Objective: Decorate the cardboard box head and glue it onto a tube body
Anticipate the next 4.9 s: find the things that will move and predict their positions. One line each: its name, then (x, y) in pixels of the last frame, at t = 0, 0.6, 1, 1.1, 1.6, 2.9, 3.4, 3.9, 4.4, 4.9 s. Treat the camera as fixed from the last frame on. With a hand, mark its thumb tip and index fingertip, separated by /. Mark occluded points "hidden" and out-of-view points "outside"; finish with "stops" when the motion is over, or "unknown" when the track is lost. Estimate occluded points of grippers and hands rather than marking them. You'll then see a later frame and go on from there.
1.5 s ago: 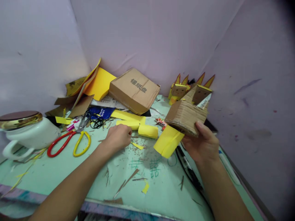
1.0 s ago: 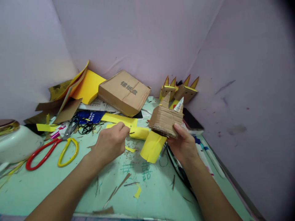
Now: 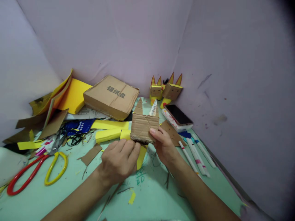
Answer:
cardboard animal head with yellow tube body: (144, 130) (147, 127) (145, 131) (144, 132) (144, 134) (147, 135) (143, 125) (151, 128) (143, 132) (145, 133)
left hand: (136, 149)/(140, 145) (138, 152)/(129, 135) (143, 152)/(138, 142) (142, 151)/(139, 141) (144, 157)/(143, 147) (144, 162)/(141, 147) (142, 149)/(137, 138) (140, 160)/(138, 136) (147, 158)/(139, 143) (144, 153)/(144, 142)
right hand: (150, 129)/(147, 123) (155, 126)/(152, 123) (151, 131)/(149, 123) (150, 132)/(149, 122) (146, 138)/(147, 126) unknown

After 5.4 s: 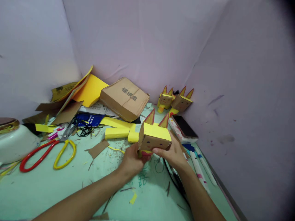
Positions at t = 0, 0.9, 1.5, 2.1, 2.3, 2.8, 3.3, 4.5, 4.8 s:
cardboard animal head with yellow tube body: (154, 138) (171, 146) (158, 137) (152, 136) (153, 136) (153, 136) (148, 129) (163, 105) (163, 105)
left hand: (152, 156)/(151, 147) (159, 177)/(155, 147) (147, 146)/(138, 125) (155, 147)/(143, 126) (155, 146)/(145, 125) (151, 143)/(141, 119) (146, 135)/(139, 118) (161, 101)/(160, 99) (161, 101)/(160, 98)
right hand: (154, 148)/(158, 130) (177, 156)/(166, 128) (156, 148)/(159, 128) (147, 154)/(149, 135) (147, 154)/(149, 136) (148, 159)/(149, 139) (155, 150)/(157, 135) (191, 139)/(190, 140) (190, 140)/(189, 140)

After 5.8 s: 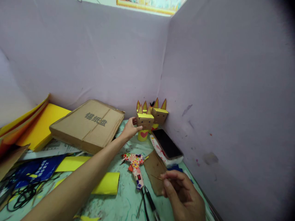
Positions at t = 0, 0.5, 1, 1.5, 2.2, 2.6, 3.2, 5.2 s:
short yellow tube: (106, 184) (106, 184) (106, 184) (106, 184) (106, 184) (106, 184) (106, 184) (115, 204)
right hand: (166, 178)/(164, 177) (164, 180)/(162, 178) (153, 185)/(154, 175) (155, 186)/(159, 171) (151, 189)/(159, 173) (153, 207)/(154, 178) outside/(130, 215) (105, 219)/(113, 182)

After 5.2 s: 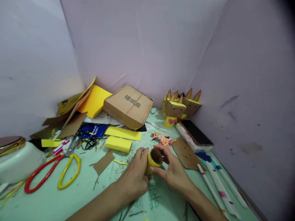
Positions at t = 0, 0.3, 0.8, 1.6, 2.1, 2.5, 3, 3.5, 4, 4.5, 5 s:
short yellow tube: (154, 161) (152, 161) (155, 158) (158, 162) (153, 167) (155, 168) (155, 169) (152, 167) (139, 146) (134, 144) (134, 144)
long flattened yellow tube: (118, 144) (121, 145) (118, 136) (104, 139) stops
yellow paper strip: (123, 133) (123, 133) (123, 133) (123, 133) (123, 133) (123, 133) (123, 133) (123, 133) (123, 133) (128, 130) (129, 127)
right hand: (150, 166)/(152, 146) (149, 168)/(153, 150) (154, 161)/(156, 147) (165, 163)/(159, 146) (158, 171)/(155, 149) (161, 168)/(155, 149) (160, 167)/(153, 148) (159, 163)/(154, 149) (164, 154)/(162, 144) (166, 155)/(163, 148) (166, 153)/(164, 150)

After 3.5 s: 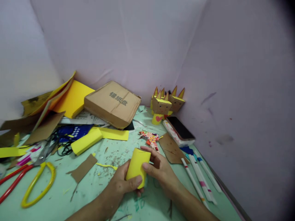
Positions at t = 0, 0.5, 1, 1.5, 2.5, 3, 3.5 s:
short yellow tube: (138, 168) (126, 147) (121, 144) stops
yellow paper strip: (112, 134) (112, 134) (114, 131) (115, 128) (150, 186) (143, 190) (139, 174)
left hand: (145, 176)/(146, 165) (130, 154)/(128, 146) (110, 148)/(116, 137) (108, 134)/(114, 133) (144, 167)/(143, 171) (143, 170)/(143, 173) (143, 171)/(141, 177)
right hand: (144, 164)/(141, 148) (150, 154)/(150, 143) (152, 154)/(151, 146) (153, 152)/(152, 148) (145, 183)/(141, 188) (149, 173)/(149, 170) (148, 180)/(146, 184)

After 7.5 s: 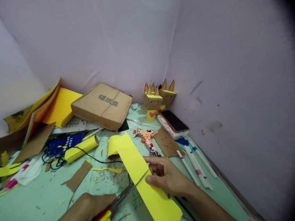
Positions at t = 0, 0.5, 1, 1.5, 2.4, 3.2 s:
yellow paper strip: (145, 178) (146, 195) (142, 194) (138, 178) (135, 172) (139, 158)
right hand: (142, 183)/(133, 162) (140, 177)/(135, 165) (140, 176)/(137, 166) (136, 175)/(138, 171) (136, 182)/(135, 179) (146, 166)/(141, 169)

